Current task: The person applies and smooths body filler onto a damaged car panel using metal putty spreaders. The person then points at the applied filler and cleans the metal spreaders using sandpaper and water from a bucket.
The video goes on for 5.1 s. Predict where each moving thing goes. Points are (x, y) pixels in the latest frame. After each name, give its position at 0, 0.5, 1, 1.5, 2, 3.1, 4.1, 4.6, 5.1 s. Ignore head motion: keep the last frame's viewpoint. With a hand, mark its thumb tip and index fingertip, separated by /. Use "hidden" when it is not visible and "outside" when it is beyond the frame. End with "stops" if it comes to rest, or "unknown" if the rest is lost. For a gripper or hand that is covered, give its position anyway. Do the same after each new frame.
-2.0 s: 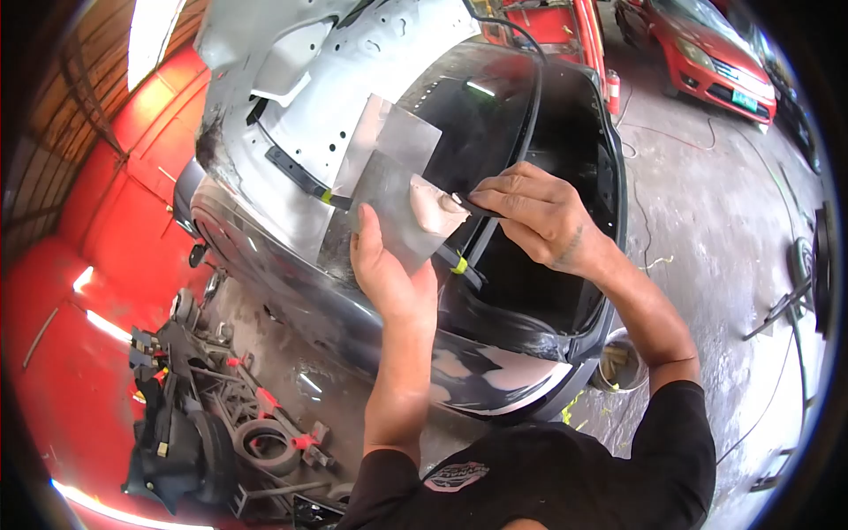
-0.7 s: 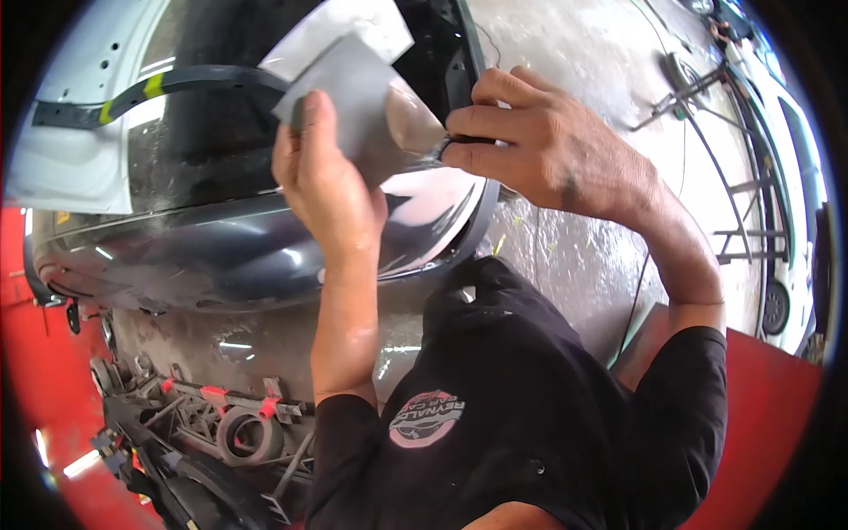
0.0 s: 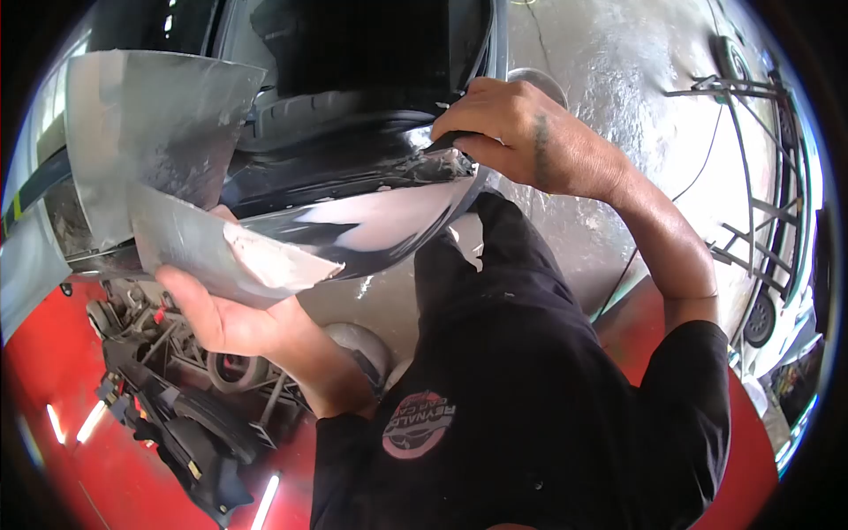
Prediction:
pair of metal putty spreaders: (186, 192) (211, 202) (231, 193) (286, 149) (241, 137) (218, 160) (348, 78) (285, 80) (303, 71)
small black rubber spreader: (448, 140) (434, 153) (444, 175) (384, 185) (413, 192) (411, 176) (409, 140) (501, 125) (481, 132)
left hand: (151, 279)/(158, 209) (180, 283)/(181, 227) (190, 269)/(199, 213) (248, 198)/(252, 167) (204, 209)/(199, 171) (181, 246)/(174, 205) (301, 117)/(305, 88) (252, 111)/(238, 82) (265, 100)/(262, 72)
right hand: (467, 142)/(446, 128) (451, 152)/(431, 144) (474, 176)/(450, 164) (455, 198)/(410, 177) (470, 204)/(438, 180) (450, 182)/(420, 166) (474, 179)/(437, 146) (514, 135)/(495, 120) (495, 138)/(481, 121)

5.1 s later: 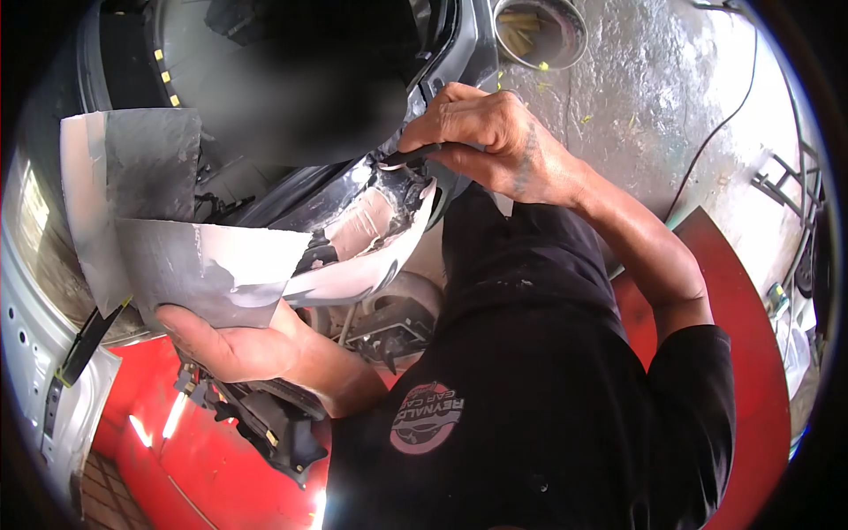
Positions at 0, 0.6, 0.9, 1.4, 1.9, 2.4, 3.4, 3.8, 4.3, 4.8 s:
pair of metal putty spreaders: (170, 225) (168, 230) (166, 239) (166, 254) (166, 258) (169, 256) (170, 256) (171, 261) stops
small black rubber spreader: (416, 154) (408, 159) (385, 180) (391, 174) (371, 198) (362, 200) (368, 206) (360, 211) (369, 219) (368, 260)
left hand: (150, 320)/(144, 243) (152, 328)/(143, 249) (153, 337)/(143, 263) (158, 349)/(141, 282) (159, 354)/(144, 287) (169, 347)/(150, 290) (166, 347)/(151, 286) (171, 352)/(154, 296) stops
right hand: (439, 154)/(411, 141) (438, 159)/(407, 147) (432, 182)/(396, 165) (424, 177)/(392, 165) (425, 205)/(376, 190) (423, 210)/(373, 195) (430, 216)/(377, 194) (407, 214)/(368, 200) (420, 215)/(372, 208) (422, 268)/(383, 258)

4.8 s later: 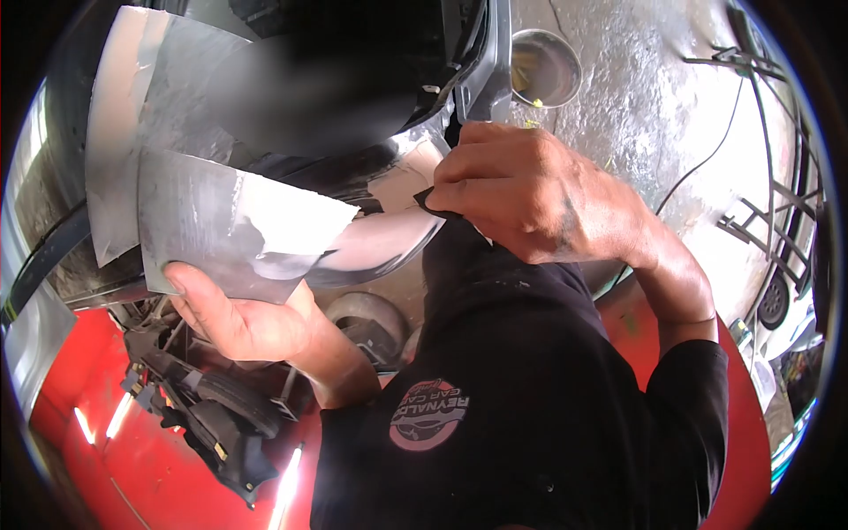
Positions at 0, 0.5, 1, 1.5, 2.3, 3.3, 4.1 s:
pair of metal putty spreaders: (199, 163) (234, 163) (283, 152) (224, 132) (199, 225) (197, 236) (227, 238)
small black rubber spreader: (435, 203) (508, 174) (478, 169) (473, 185) (369, 190) (354, 208) (342, 278)
left hand: (159, 274)/(154, 207) (190, 234)/(204, 183) (207, 213)/(225, 155) (161, 214)/(168, 161) (171, 306)/(165, 251) (173, 310)/(170, 260) (189, 292)/(195, 245)
right hand: (487, 216)/(455, 199) (548, 210)/(505, 164) (540, 202)/(504, 171) (514, 191)/(483, 169) (391, 190)/(369, 175) (382, 201)/(354, 193) (431, 264)/(343, 269)

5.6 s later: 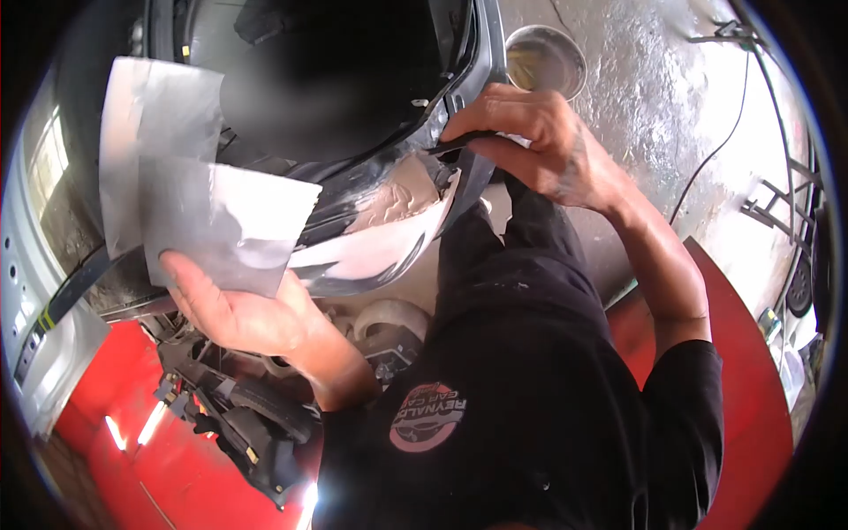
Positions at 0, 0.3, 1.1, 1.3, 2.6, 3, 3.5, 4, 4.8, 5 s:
pair of metal putty spreaders: (196, 179) (200, 168) (219, 154) (219, 154) (216, 144) (212, 156) (216, 158) (217, 154) (220, 215) (219, 226)
small black rubber spreader: (458, 140) (445, 140) (446, 166) (448, 170) (454, 193) (455, 149) (439, 162) (469, 183) (381, 176) (375, 184)
left hand: (155, 261)/(157, 199) (169, 242)/(169, 189) (185, 226)/(182, 177) (184, 230)/(186, 178) (182, 218)/(180, 169) (176, 229)/(174, 180) (182, 233)/(180, 186) (182, 231)/(181, 179) (197, 293)/(189, 247) (199, 299)/(196, 259)
right hand: (486, 145)/(457, 130) (467, 145)/(443, 130) (473, 167)/(446, 154) (477, 172)/(451, 159) (504, 193)/(469, 189) (481, 153)/(462, 137) (473, 167)/(446, 154) (515, 182)/(482, 178) (414, 172)/(385, 158) (406, 182)/(381, 169)

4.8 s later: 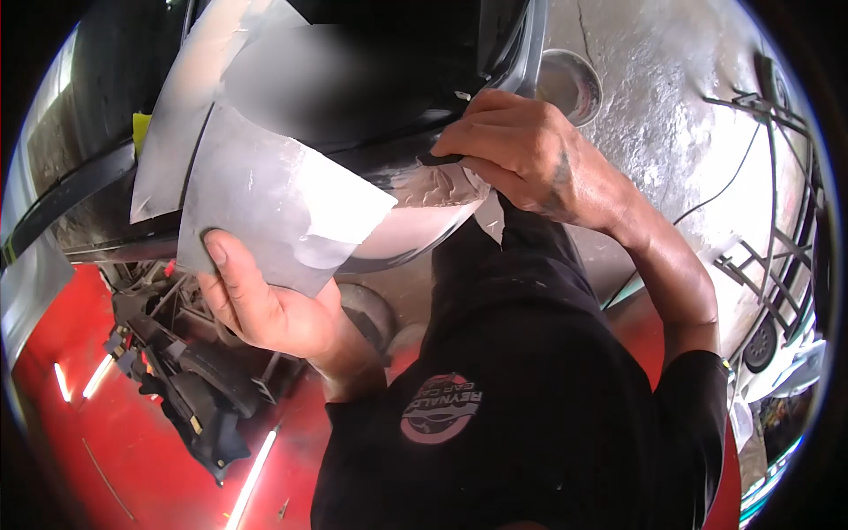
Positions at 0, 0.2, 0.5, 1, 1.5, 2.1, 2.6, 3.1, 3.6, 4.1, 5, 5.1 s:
pair of metal putty spreaders: (254, 152) (247, 165) (243, 174) (245, 173) (243, 175) (223, 181) (215, 198) (213, 201) (209, 201) (207, 202) (223, 180) (224, 180)
small black rubber spreader: (440, 158) (430, 164) (428, 172) (432, 193) (430, 220) (422, 177) (399, 181) (388, 211) (386, 185) (377, 203) (436, 165) (435, 173)
left hand: (207, 242)/(201, 183) (204, 250)/(204, 200) (205, 259)/(205, 211) (204, 256)/(208, 211) (204, 255)/(206, 213) (190, 274)/(188, 227) (204, 291)/(186, 243) (189, 291)/(182, 246) (192, 290)/(180, 247) (195, 290)/(181, 249) (187, 280)/(174, 235) (187, 279)/(178, 231)
right hand: (474, 163)/(451, 141) (465, 170)/(442, 150) (461, 180)/(441, 160) (469, 199)/(444, 180) (476, 233)/(442, 210) (459, 184)/(433, 161) (421, 189)/(406, 167) (421, 216)/(397, 200) (415, 191)/(390, 170) (409, 204)/(382, 191) (467, 172)/(445, 152) (468, 182)/(446, 160)

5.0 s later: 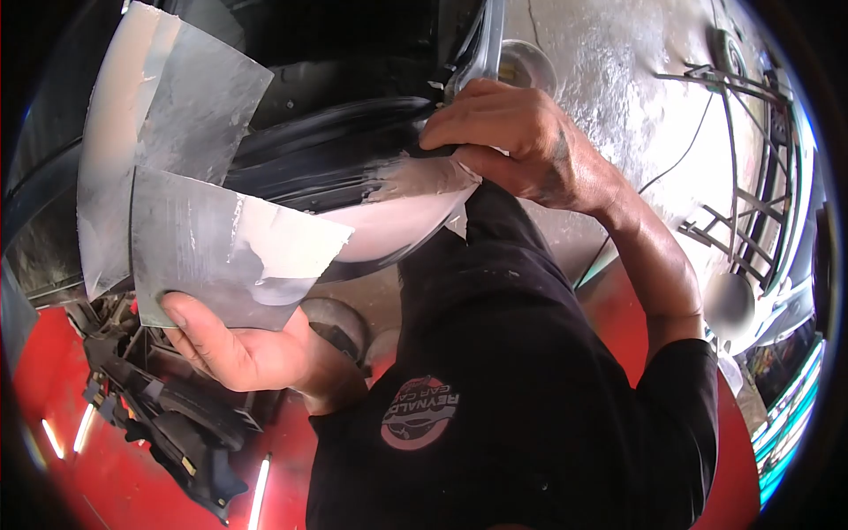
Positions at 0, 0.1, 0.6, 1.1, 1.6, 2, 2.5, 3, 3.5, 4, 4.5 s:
pair of metal putty spreaders: (193, 182) (196, 181) (199, 179) (201, 173) (203, 144) (231, 101) (256, 84) (268, 82) (266, 73) (275, 81) (270, 90)
small black rubber spreader: (432, 148) (432, 158) (445, 184) (467, 224) (505, 126) (472, 129) (480, 156) (490, 172) (518, 188) (485, 194) (481, 193)
left hand: (161, 307)/(140, 254) (161, 305)/(144, 249) (161, 304)/(144, 247) (165, 298)/(146, 238) (163, 271)/(144, 195) (179, 211)/(155, 130) (190, 199)/(183, 107) (209, 197)/(195, 107) (204, 186)/(192, 95) (213, 202)/(200, 101) (207, 212)/(192, 114)
right hand: (465, 154)/(441, 135) (468, 164)/(443, 142) (479, 192)/(455, 171) (505, 227)/(483, 205) (524, 138)/(503, 120) (494, 142)/(480, 119) (508, 174)/(494, 147) (527, 188)/(506, 171) (556, 210)/(538, 189) (506, 256)/(498, 216) (501, 258)/(493, 217)

